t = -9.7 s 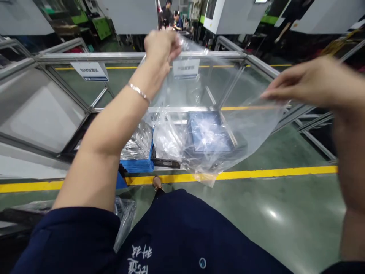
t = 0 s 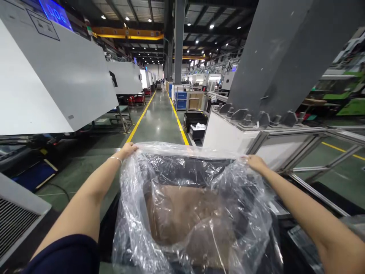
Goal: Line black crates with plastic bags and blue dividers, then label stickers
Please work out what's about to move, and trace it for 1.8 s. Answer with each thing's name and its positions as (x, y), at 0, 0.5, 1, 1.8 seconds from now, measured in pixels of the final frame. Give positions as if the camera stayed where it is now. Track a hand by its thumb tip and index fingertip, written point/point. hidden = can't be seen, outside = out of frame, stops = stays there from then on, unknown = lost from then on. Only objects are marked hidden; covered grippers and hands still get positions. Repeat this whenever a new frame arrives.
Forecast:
clear plastic bag: (191, 209) (191, 218) (188, 221) (185, 218)
right hand: (240, 159)/(246, 165) (259, 191)/(253, 193) outside (269, 259)/(270, 265)

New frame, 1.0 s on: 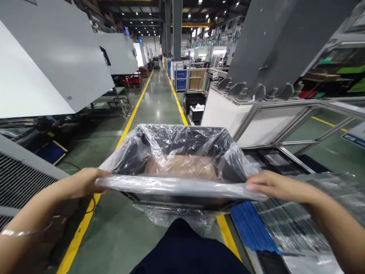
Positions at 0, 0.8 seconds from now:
right hand: (244, 189)/(255, 198) (242, 196)/(242, 200)

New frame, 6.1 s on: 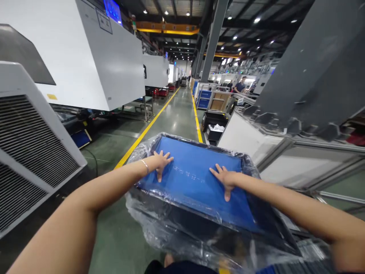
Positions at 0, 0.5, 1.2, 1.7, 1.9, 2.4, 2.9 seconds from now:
clear plastic bag: (197, 209) (197, 209) (197, 209) (197, 209) (197, 209) (197, 209) (198, 184)
blue divider sheet: (197, 179) (189, 185) (191, 196) (194, 191) (192, 191) (168, 176) (166, 176)
black plastic crate: (197, 198) (197, 198) (197, 198) (197, 198) (197, 198) (197, 198) (200, 185)
left hand: (162, 182)/(175, 159) (177, 186)/(186, 175) (167, 206)/(180, 195) (177, 186)/(182, 179) (167, 158)/(169, 149) (113, 224)/(122, 214) (124, 176)/(130, 175)
right hand: (230, 205)/(210, 169) (202, 217)/(196, 196) (218, 206)/(210, 181) (219, 208)/(212, 183) (206, 189)/(207, 181) (150, 144)/(163, 139) (157, 149)/(162, 146)

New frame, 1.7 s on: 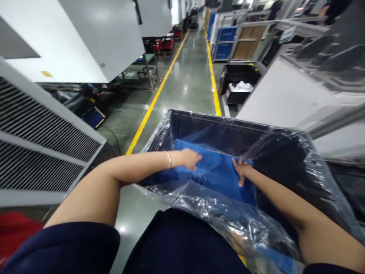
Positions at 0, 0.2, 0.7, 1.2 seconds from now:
clear plastic bag: (222, 183) (222, 183) (222, 183) (218, 168)
blue divider sheet: (211, 171) (209, 170) (181, 167) (179, 164)
left hand: (192, 170)/(197, 161) (178, 144)/(179, 132) (135, 199)/(142, 190) (135, 159)/(142, 157)
right hand: (240, 187)/(231, 159) (225, 168)/(226, 158) (155, 126)/(170, 116) (165, 130)/(170, 125)

